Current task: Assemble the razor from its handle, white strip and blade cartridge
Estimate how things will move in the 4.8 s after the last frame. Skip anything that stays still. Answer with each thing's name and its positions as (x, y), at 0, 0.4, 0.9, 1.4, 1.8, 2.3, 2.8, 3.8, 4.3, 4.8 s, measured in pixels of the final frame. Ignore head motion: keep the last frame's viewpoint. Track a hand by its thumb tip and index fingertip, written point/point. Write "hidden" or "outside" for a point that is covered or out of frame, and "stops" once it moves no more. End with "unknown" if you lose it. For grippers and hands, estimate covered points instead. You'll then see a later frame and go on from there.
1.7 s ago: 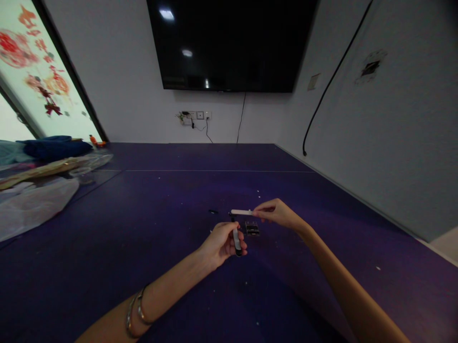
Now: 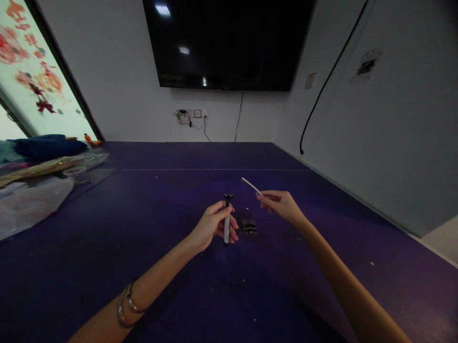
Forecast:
long white strip: (258, 191) (256, 219) (245, 249) stops
blade cartridge with green strip: hidden hidden hidden hidden hidden hidden hidden (250, 225) (249, 215) (246, 213)
left hand: (232, 208)/(233, 211) (227, 201)/(227, 204) (228, 201)/(228, 204) (229, 202)/(229, 205) (231, 207)/(231, 208) (231, 210)/(232, 211) (232, 211)/(233, 212) (232, 211)/(232, 212) (231, 210)/(231, 210) (234, 213)/(233, 212)
right hand: (259, 197)/(256, 197) (252, 209)/(258, 223) (242, 236)/(244, 241) (242, 231)/(247, 239) (257, 220)/(253, 222) (252, 226)/(249, 227) (252, 227)/(249, 228) (254, 226)/(251, 228) (251, 215)/(249, 216) (250, 217)/(246, 212)

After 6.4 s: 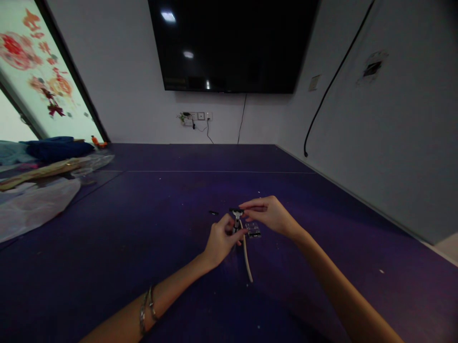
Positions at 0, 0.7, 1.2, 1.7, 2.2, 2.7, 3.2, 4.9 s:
gray and black razor handle: (237, 229) (237, 232) (238, 234) (239, 235) (228, 218) (228, 220) (234, 236) (232, 245)
blade cartridge with green strip: (237, 211) (238, 212) (239, 212) (240, 213) (230, 197) (223, 195) (233, 215) (229, 221)
left hand: (247, 230)/(237, 229) (248, 232)/(242, 229) (251, 231)/(245, 231) (252, 231)/(246, 230) (235, 211)/(236, 212) (230, 204)/(238, 207) unknown
right hand: (244, 212)/(238, 209) (247, 216)/(239, 212) (249, 218)/(243, 214) (249, 218)/(243, 214) (251, 207)/(247, 204) (228, 229)/(231, 237) (235, 236)/(240, 250) (260, 238)/(249, 220)

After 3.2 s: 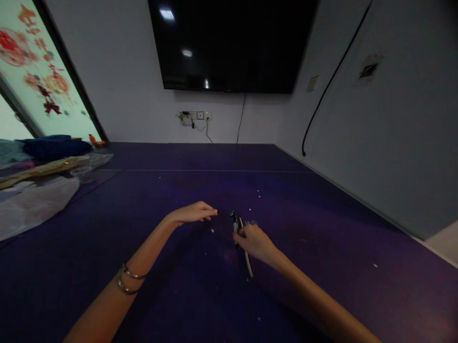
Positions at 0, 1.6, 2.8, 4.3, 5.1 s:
gray and black razor handle: (235, 232) (234, 241) stops
black blade cartridge: hidden (213, 211) (214, 208) (253, 225) (252, 225)
right hand: (235, 233)/(240, 247) (259, 236)/(249, 218) (261, 219)/(252, 210) (259, 226)/(257, 226) (258, 228)/(255, 227)

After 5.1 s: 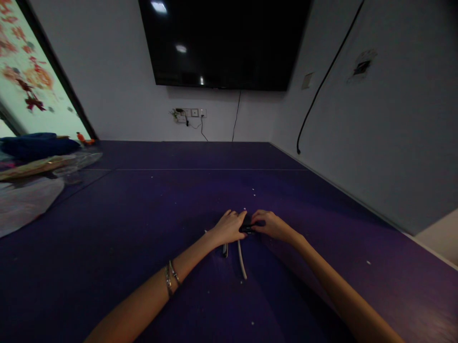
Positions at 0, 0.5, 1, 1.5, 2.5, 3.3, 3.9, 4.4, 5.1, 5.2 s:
gray and black razor handle: (225, 248) (225, 248) (225, 248) (225, 248) (224, 240) (240, 228) (288, 224) (311, 231) stops
long white strip: (239, 251) (239, 251) (239, 251) (239, 251) (239, 251) (239, 251) (239, 247) (239, 245) (252, 236) (261, 233)
blade cartridge with green strip: hidden hidden hidden hidden (224, 218) (239, 205) (278, 201) (298, 214) hidden hidden
left hand: (246, 235)/(248, 212) (246, 235)/(248, 212) (246, 235)/(248, 212) (246, 235)/(248, 212) (232, 243)/(221, 246) (241, 235)/(235, 233) (246, 244)/(238, 247) (242, 246)/(236, 250) (253, 239)/(247, 240) (261, 238)/(255, 238)
right hand: (253, 227)/(250, 226) (254, 228)/(250, 226) (253, 226)/(250, 227) (254, 223)/(249, 223) (244, 228)/(244, 234) (240, 224)/(242, 220) (283, 215)/(280, 215) (308, 225)/(306, 228) (273, 221)/(271, 217) (264, 222)/(262, 219)

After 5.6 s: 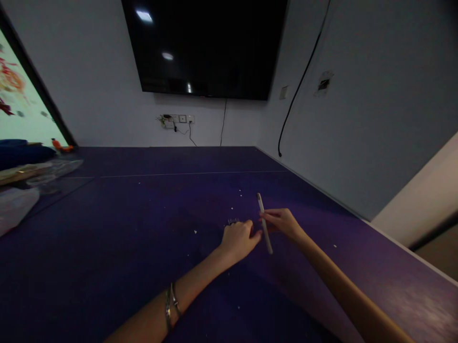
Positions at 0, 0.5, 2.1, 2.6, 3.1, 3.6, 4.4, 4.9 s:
long white strip: (264, 224) (305, 225) (300, 227) stops
clear plastic cartridge tray: (232, 223) (236, 226) (310, 215) (308, 221) stops
left hand: (259, 231)/(251, 231) (237, 234)/(237, 219) (241, 240)/(242, 223) (234, 236)/(235, 223) (232, 237)/(234, 224) (212, 228)/(214, 218) (193, 229)/(194, 220) (193, 228)/(194, 220)
right hand: (262, 214)/(259, 216) (301, 219)/(303, 226) (312, 224)/(302, 212) (313, 226)/(303, 217) (317, 221)/(306, 216) (291, 214)/(285, 209) (244, 232)/(239, 221) (244, 231)/(239, 221)

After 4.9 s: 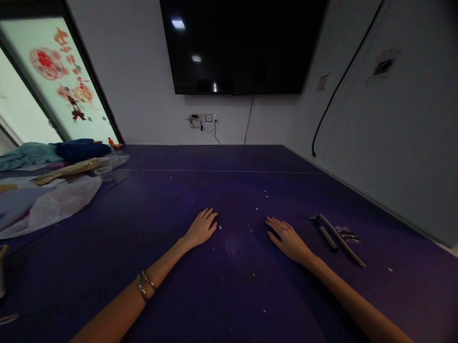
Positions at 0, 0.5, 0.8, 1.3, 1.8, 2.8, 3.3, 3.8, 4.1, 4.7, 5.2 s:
gray and black razor handle: (326, 235) (326, 235) (326, 234) (325, 233) (321, 227) (262, 222) (231, 233) (230, 233) (229, 234) (234, 235) (235, 234)
long white strip: (341, 240) (341, 240) (341, 240) (341, 240) (341, 240) (341, 240) (341, 240) (341, 240) (341, 240) (327, 236) (317, 234)
blade cartridge with green strip: (314, 217) (314, 217) (314, 217) (313, 217) (311, 211) (255, 205) (231, 214) stops
left hand: (217, 223)/(218, 215) (217, 223)/(218, 215) (217, 223)/(217, 214) (216, 222)/(217, 215) (223, 211)/(225, 208) (263, 216)/(259, 225) (236, 224)/(230, 232) (235, 225)/(227, 232) (236, 226)/(228, 233) (236, 228)/(230, 233) (239, 225)/(231, 231)
right hand: (269, 233)/(264, 222) (272, 229)/(266, 220) (308, 222)/(302, 217) (325, 235)/(325, 236) (318, 229)/(316, 228) (264, 226)/(261, 227) (296, 229)/(291, 231) (306, 235)/(300, 237) (323, 231)/(319, 234) unknown

